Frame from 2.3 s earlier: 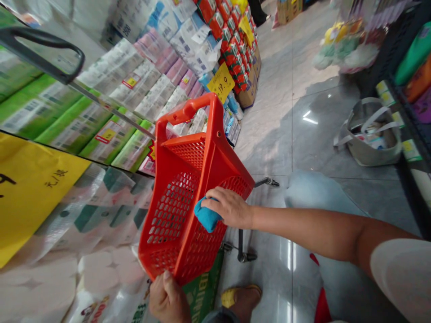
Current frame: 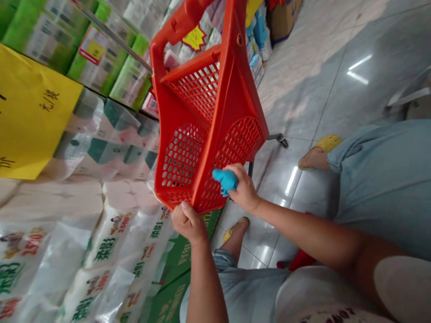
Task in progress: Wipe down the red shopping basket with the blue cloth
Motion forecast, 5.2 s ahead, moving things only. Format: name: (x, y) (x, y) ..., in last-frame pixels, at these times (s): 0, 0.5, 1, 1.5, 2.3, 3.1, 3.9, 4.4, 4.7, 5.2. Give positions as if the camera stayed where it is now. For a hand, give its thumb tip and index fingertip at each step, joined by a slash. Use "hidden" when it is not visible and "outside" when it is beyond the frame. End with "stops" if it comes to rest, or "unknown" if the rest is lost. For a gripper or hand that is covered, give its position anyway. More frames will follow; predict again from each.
red shopping basket cart: (207, 117) (209, 116) (207, 120) (206, 119) (202, 125) (202, 125) (200, 124) (194, 141) (187, 149) (182, 157)
blue cloth: (225, 180) (237, 176) (229, 200) (228, 201) (233, 149) (236, 153) (255, 151) (261, 91) (242, 58) (222, 41)
left hand: (183, 205)/(191, 219) (182, 205)/(190, 219) (183, 205)/(192, 219) (183, 204)/(191, 218) (191, 173)/(196, 192) (190, 174)/(195, 192) (190, 175)/(194, 193) (192, 177)/(199, 191) (195, 179)/(203, 186) (201, 192)/(210, 192)
right hand: (230, 190)/(223, 174) (238, 190)/(232, 174) (236, 208)/(228, 193) (236, 201)/(231, 187) (239, 153)/(237, 135) (244, 156)/(243, 138) (254, 143)/(257, 143) (253, 91)/(258, 81) (238, 62)/(242, 38) (238, 47)/(221, 39)

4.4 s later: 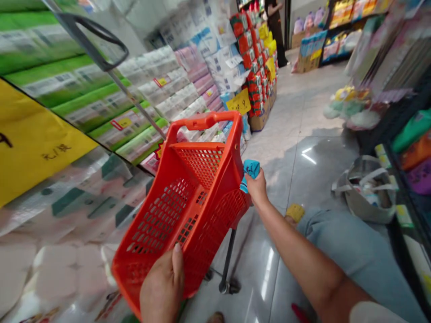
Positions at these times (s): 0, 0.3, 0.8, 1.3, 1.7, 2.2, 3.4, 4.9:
red shopping basket cart: (189, 206) (181, 215) (175, 225) (178, 233) (178, 227) (181, 230) (209, 215) (175, 264)
blue cloth: (250, 173) (238, 156) (227, 147) (207, 231) (192, 281) (217, 267) hidden outside
left hand: (178, 250)/(180, 270) (182, 254)/(186, 262) (185, 275)/(194, 272) outside outside outside/(183, 322) (225, 315)/(211, 302) outside/(180, 303)
right hand: (244, 172)/(247, 165) (236, 158)/(240, 147) (237, 153)/(226, 145) (217, 234)/(205, 228) (205, 281)/(189, 271) (231, 279)/(204, 264) unknown

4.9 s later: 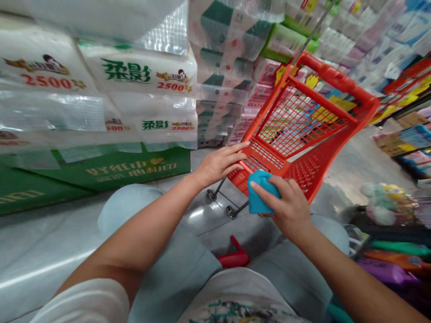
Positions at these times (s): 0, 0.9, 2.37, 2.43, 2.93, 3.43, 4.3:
red shopping basket cart: (296, 139) (294, 140) (291, 133) (291, 131) (288, 142) (286, 134) (274, 150)
blue cloth: (261, 192) (237, 192) (272, 163) (277, 145) (273, 120) (277, 99) (257, 90)
left hand: (242, 169)/(248, 161) (248, 170)/(253, 165) (260, 183)/(250, 162) (263, 181)/(252, 159) (257, 171)/(257, 147) (247, 170)/(251, 148) (226, 140)/(222, 126)
right hand: (269, 199)/(254, 188) (241, 203)/(238, 200) (277, 165)/(265, 147) (278, 155)/(269, 140) (274, 130)/(267, 120) (275, 99)/(271, 93) (256, 97)/(257, 87)

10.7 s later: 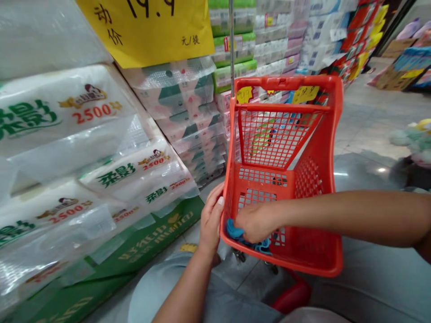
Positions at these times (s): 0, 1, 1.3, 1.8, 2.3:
red shopping basket cart: (283, 175) (289, 180) (284, 172) (286, 156) (282, 154)
blue cloth: (242, 235) (233, 129) (231, 107) (250, 105) (245, 107)
left hand: (224, 197)/(228, 185) (243, 217)/(240, 206) (239, 195)/(226, 181) (254, 173)/(236, 160) (291, 188)/(259, 175)

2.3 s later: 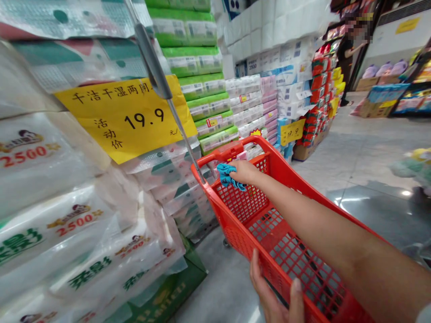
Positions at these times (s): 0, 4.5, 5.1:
red shopping basket cart: (269, 224) (273, 248) (282, 250)
blue cloth: (229, 176) hidden outside
left hand: (283, 275)/(249, 252) outside/(117, 303) outside/(139, 301)

